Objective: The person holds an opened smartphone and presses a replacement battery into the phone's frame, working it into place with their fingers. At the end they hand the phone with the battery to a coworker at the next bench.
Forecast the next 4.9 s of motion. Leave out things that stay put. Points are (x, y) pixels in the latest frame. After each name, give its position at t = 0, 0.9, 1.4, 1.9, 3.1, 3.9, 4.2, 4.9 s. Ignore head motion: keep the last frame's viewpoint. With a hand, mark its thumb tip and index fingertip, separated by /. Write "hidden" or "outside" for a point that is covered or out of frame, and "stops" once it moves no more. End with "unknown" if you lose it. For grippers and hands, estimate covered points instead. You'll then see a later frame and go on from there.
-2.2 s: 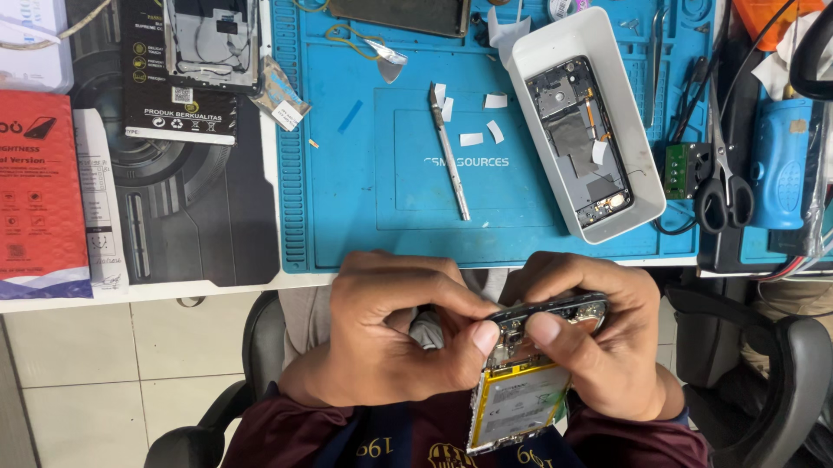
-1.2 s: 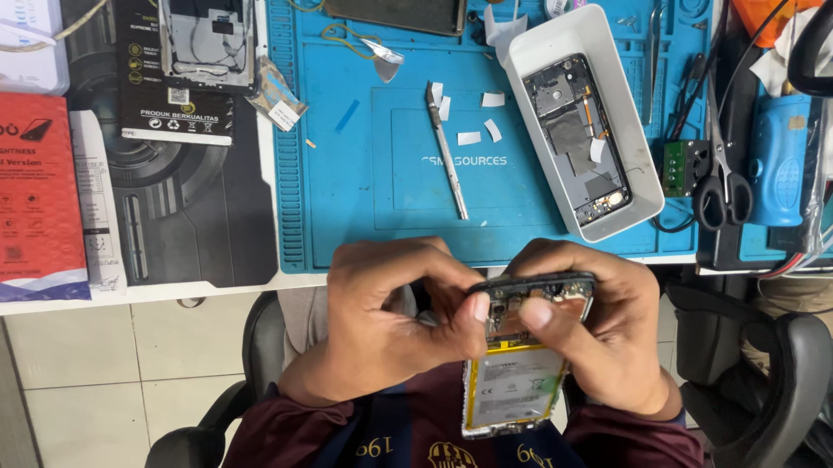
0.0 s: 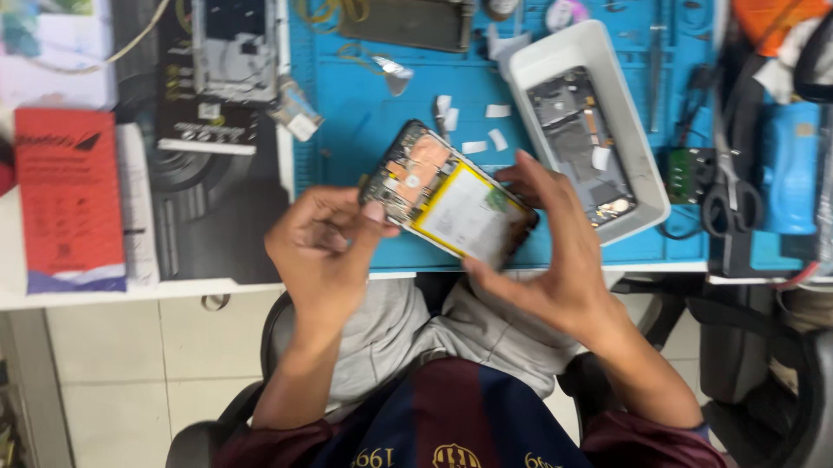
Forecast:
opened smartphone with yellow-edged battery: (450, 199) (541, 309) (550, 320) (555, 319) (550, 314) (529, 304) (514, 293) (492, 297)
phone motherboard with copper shielding: (411, 172) (519, 293) (520, 297) (525, 294) (517, 287) (499, 275) (490, 265) (467, 267)
left hand: (377, 207)/(366, 202) (466, 308)/(441, 309) (476, 310)/(449, 317) (480, 307)/(455, 317) (465, 310)/(452, 306) (435, 304)/(436, 291) (426, 290)/(426, 266) (472, 280)/(435, 253)
right hand: (470, 260)/(525, 149) (523, 370)/(715, 327) (537, 383)/(734, 331) (538, 378)/(740, 338) (531, 381)/(728, 328) (512, 384)/(715, 308) (493, 359)/(685, 322) (473, 358)/(658, 350)

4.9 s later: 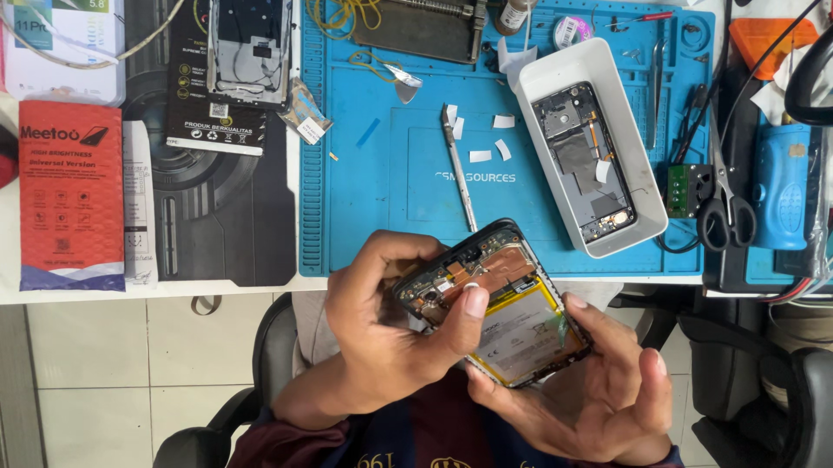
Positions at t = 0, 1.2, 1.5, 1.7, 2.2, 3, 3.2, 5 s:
opened smartphone with yellow-edged battery: (495, 304) (495, 351) (498, 355) (495, 359) (510, 359) (518, 358) (518, 356) (520, 270)
phone motherboard with copper shielding: (470, 274) (506, 300) (509, 302) (507, 307) (522, 313) (535, 315) (536, 309) hidden
left hand: (476, 287)/(439, 259) (509, 307)/(495, 276) (510, 310)/(500, 281) (507, 310)/(497, 286) (503, 320)/(498, 284) (497, 320)/(507, 288) (498, 320)/(505, 280) (525, 285)/(508, 193)
right hand: (472, 367)/(660, 360) (558, 313)/(555, 308) (562, 314)/(564, 319) (560, 319)/(559, 316) (563, 317)/(556, 312) (582, 318)/(565, 306) (584, 313)/(566, 302) unknown

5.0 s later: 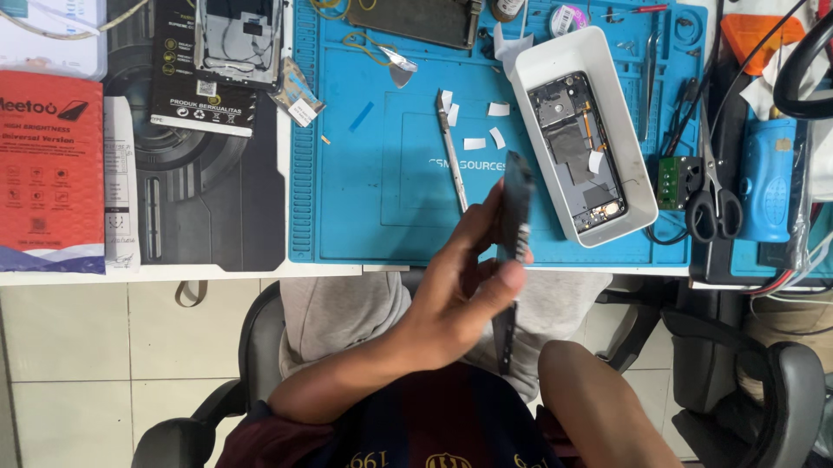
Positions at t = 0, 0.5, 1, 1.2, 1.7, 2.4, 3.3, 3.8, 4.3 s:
opened smartphone with yellow-edged battery: (512, 260) (542, 254) (527, 244) (520, 242) (518, 257) (484, 257) (486, 256) (491, 253) (485, 250)
left hand: (517, 274)/(500, 183) (575, 320)/(495, 182) (566, 301)/(477, 168) (561, 296)/(469, 161) (517, 306)/(524, 179) (419, 263)/(490, 239) (424, 281)/(509, 212) (446, 298)/(519, 211) (452, 292)/(488, 215)

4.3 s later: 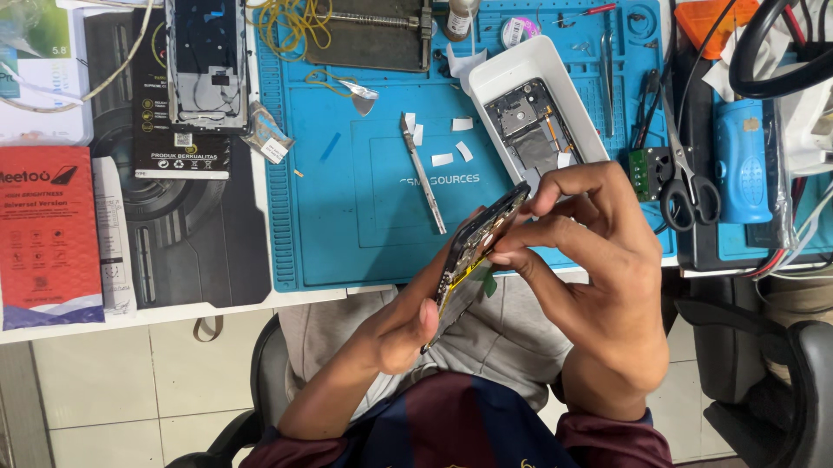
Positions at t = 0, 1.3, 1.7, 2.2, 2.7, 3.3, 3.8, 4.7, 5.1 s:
opened smartphone with yellow-edged battery: (469, 260) (466, 270) (464, 270) (466, 272) (473, 280) (468, 268) (469, 267) (468, 282) (478, 281)
phone motherboard with copper shielding: (482, 237) (481, 236) (477, 237) (484, 237) (493, 250) (481, 242) (503, 225) (532, 229) (504, 248)
left hand: (436, 305)/(471, 225) (411, 302)/(487, 232) (398, 296)/(490, 226) (406, 295)/(497, 226) (423, 298)/(508, 237) (407, 286)/(505, 223) (404, 278)/(507, 220) (425, 268)/(479, 232) (453, 275)/(482, 237)
right hand: (497, 252)/(505, 233) (490, 261)/(532, 207) (496, 234)/(523, 213) (531, 212)/(528, 210) (536, 228)/(543, 220) (533, 219)/(538, 214) (560, 196)/(572, 193) (553, 250)/(575, 209) (528, 261)/(547, 234)

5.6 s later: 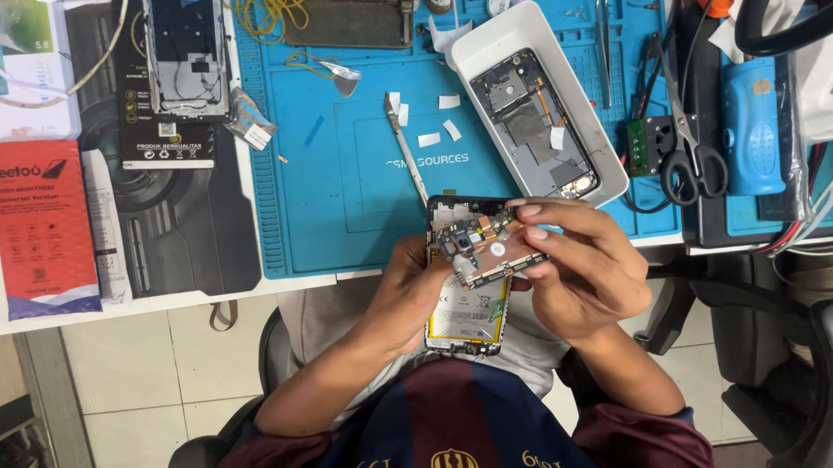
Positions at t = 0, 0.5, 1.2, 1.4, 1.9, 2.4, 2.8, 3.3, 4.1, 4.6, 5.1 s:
opened smartphone with yellow-edged battery: (470, 277) (481, 276) (486, 274) (484, 273) (485, 275) (490, 278) (493, 281) (495, 284) (496, 289) (491, 283) (487, 279)
phone motherboard with copper shielding: (493, 244) (487, 247) (494, 228) (490, 233) (492, 228) (495, 230) (496, 232) (497, 227) (502, 234) (494, 228) (487, 226)
left hand: (467, 254)/(485, 254) (482, 270)/(497, 253) (491, 260)/(504, 244) (491, 261)/(505, 243) (492, 260)/(503, 244) (495, 261)/(510, 246) (497, 265)/(516, 241) (502, 262)/(518, 242) (503, 267)/(517, 259) (496, 261)/(511, 251) (493, 257)/(509, 246)
right hand: (522, 260)/(534, 227) (502, 262)/(523, 237) (516, 250)/(523, 248) (518, 251)/(522, 248) (519, 251)/(512, 242) (535, 269)/(497, 238) (529, 269)/(494, 237) (540, 271)/(493, 233) (530, 277)/(543, 253) (519, 267)/(534, 240) (533, 254)/(544, 236)

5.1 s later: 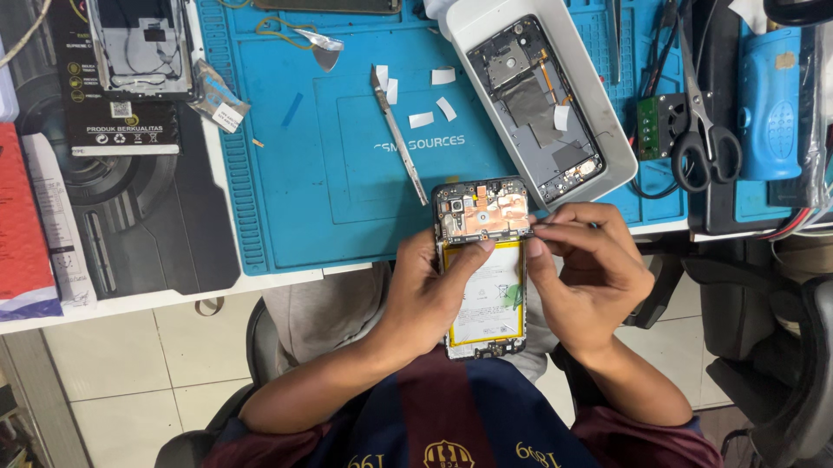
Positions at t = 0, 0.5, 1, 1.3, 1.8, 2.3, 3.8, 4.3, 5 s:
opened smartphone with yellow-edged battery: (483, 268) (484, 272) (485, 268) (488, 266) (490, 263) (491, 263) (492, 285) stops
phone motherboard with copper shielding: (483, 212) (484, 215) (485, 214) (485, 210) (487, 209) (490, 210) (495, 236) stops
left hand: (490, 245)/(505, 233) (489, 250)/(507, 238) (491, 245)/(512, 230) (494, 245)/(507, 234) (496, 242)/(512, 220) (500, 243)/(516, 213) (460, 270)/(464, 245) (456, 251)/(492, 255) (448, 260)/(495, 251)
right hand: (530, 241)/(543, 221) (530, 250)/(526, 233) (520, 246)/(522, 223) (512, 235)/(513, 205) (510, 239)/(511, 177) (518, 236)/(519, 178) (525, 268)/(518, 216) (533, 278)/(522, 227) (538, 272)/(523, 219)

